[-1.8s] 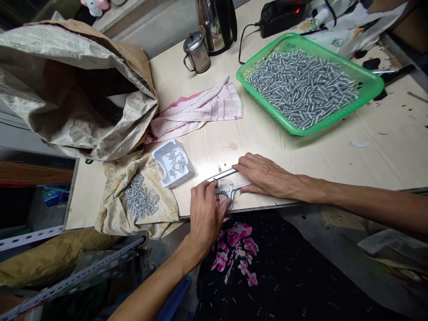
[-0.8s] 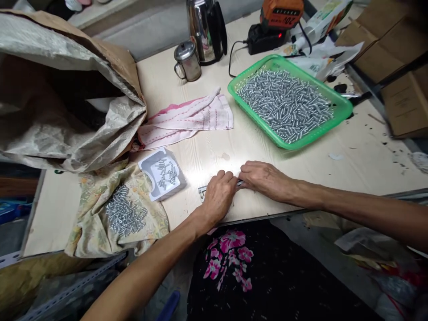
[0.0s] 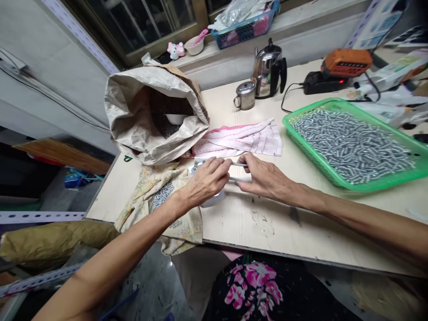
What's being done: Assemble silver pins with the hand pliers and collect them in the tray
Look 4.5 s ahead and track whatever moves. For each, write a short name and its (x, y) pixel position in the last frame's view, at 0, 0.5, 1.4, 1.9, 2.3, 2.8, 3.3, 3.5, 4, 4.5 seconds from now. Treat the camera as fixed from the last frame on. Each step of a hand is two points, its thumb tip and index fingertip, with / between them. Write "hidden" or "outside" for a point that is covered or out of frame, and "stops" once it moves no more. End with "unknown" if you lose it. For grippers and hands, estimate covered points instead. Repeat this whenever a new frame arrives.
silver hand pliers: (231, 176) (212, 166) (261, 220) (258, 219) (257, 210) (257, 210) (257, 211) stops
small silver pin: hidden hidden hidden (186, 206) (238, 220) (244, 219) (244, 223) (245, 224) stops
left hand: (226, 177)/(227, 177) (211, 183)/(216, 184) (180, 214)/(180, 219) (186, 209)/(188, 207) (240, 217)/(235, 220) (246, 219)/(241, 224) (247, 221)/(240, 229) stops
right hand: (237, 183)/(238, 166) (235, 152)/(241, 157) (277, 197)/(285, 202) (274, 192)/(275, 192) (264, 216)/(267, 211) (272, 210)/(272, 218) (273, 211)/(272, 218) (274, 214)/(270, 218) (272, 223)/(262, 186) (273, 216)/(270, 196)

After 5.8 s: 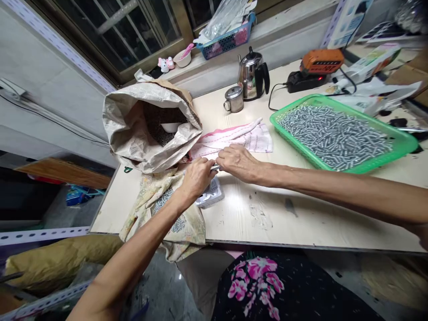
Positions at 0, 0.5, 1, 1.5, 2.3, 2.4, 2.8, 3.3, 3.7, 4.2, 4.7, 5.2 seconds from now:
silver hand pliers: (215, 167) (208, 175) (248, 184) (256, 208) (257, 207) (258, 208) (257, 208) (257, 211) (257, 214) (261, 213) (263, 213) (229, 175)
small silver pin: hidden hidden hidden hidden (244, 218) (244, 220) (245, 222) (247, 224) (248, 230) (249, 229) hidden hidden
left hand: (214, 171)/(213, 168) (213, 156)/(211, 157) (179, 202)/(179, 206) (181, 214)/(181, 219) (247, 218)/(243, 222) (247, 219)/(243, 223) (250, 221)/(243, 229) (253, 224)/(246, 231) (253, 227)/(247, 238) (255, 226)/(247, 234) (263, 227)/(251, 204) (225, 179)/(224, 166)
right hand: (221, 162)/(221, 165) (222, 167)/(224, 172) (272, 189)/(271, 188) (278, 211)/(277, 211) (283, 207)/(279, 211) (284, 206)/(280, 211) (280, 207)/(280, 211) (258, 194)/(249, 193) (256, 189)/(256, 192) (276, 220)/(263, 187) (276, 217)/(271, 202) (242, 169)/(237, 164)

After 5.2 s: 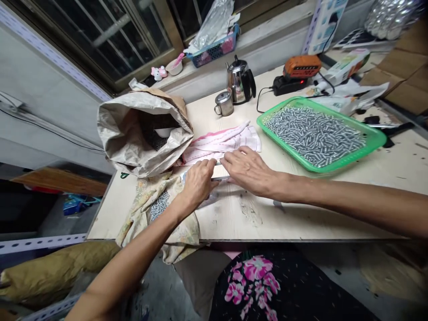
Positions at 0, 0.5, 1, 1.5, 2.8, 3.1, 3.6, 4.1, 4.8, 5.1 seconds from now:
silver hand pliers: (219, 176) (207, 174) (198, 179) (256, 200) (251, 205) (251, 205) (251, 207) (251, 209) (259, 214) (260, 214)
small silver pin: hidden hidden hidden hidden (238, 216) (238, 217) (239, 221) (242, 225) (246, 228) (246, 228)
left hand: (216, 180)/(214, 168) (210, 176)/(206, 164) (186, 159)/(188, 163) (171, 212)/(172, 216) (239, 215)/(237, 218) (239, 215)/(236, 220) (243, 218)/(238, 226) (245, 223)/(241, 232) (247, 225)/(244, 234) (248, 227)/(244, 234)
right hand: (230, 170)/(225, 165) (214, 169)/(210, 163) (216, 172)/(220, 178) (281, 206)/(273, 207) (274, 205)/(267, 206) (274, 205)/(268, 206) (266, 204)/(266, 203) (251, 183)/(250, 186) (268, 186)/(264, 187) (271, 185)/(265, 187)

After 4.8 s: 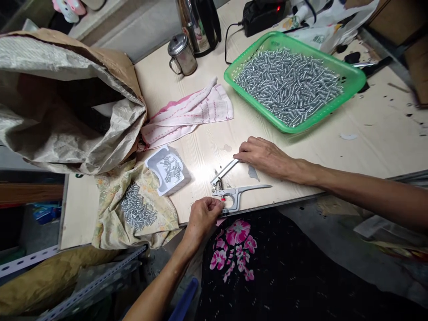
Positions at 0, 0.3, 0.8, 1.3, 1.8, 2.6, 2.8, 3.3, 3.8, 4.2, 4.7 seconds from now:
silver hand pliers: (235, 188) (236, 188) (237, 188) (237, 189) (238, 190) (168, 154) (168, 153) (161, 162) (147, 173) (223, 191) (223, 185)
left hand: (224, 202)/(222, 210) (224, 204)/(222, 210) (226, 203)/(224, 209) (226, 203)/(224, 208) (231, 203)/(225, 197) (168, 162)/(166, 156) (169, 162)/(165, 155) (160, 146)/(153, 129) unknown
right hand: (242, 158)/(238, 159) (244, 157)/(239, 159) (243, 169)/(239, 159) (253, 190)/(240, 165) (254, 192)/(251, 175) (171, 150)/(176, 151) (169, 152)/(175, 149) (170, 152)/(172, 151) (167, 171)/(181, 165) (245, 200)/(245, 192) (242, 193)/(241, 187)

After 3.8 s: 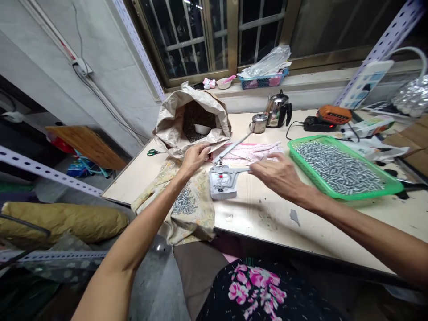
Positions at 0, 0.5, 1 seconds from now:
silver hand pliers: (231, 169) (268, 214) (265, 212)
right hand: (250, 173)/(255, 174) (289, 229)/(289, 224) (284, 225)/(282, 222)

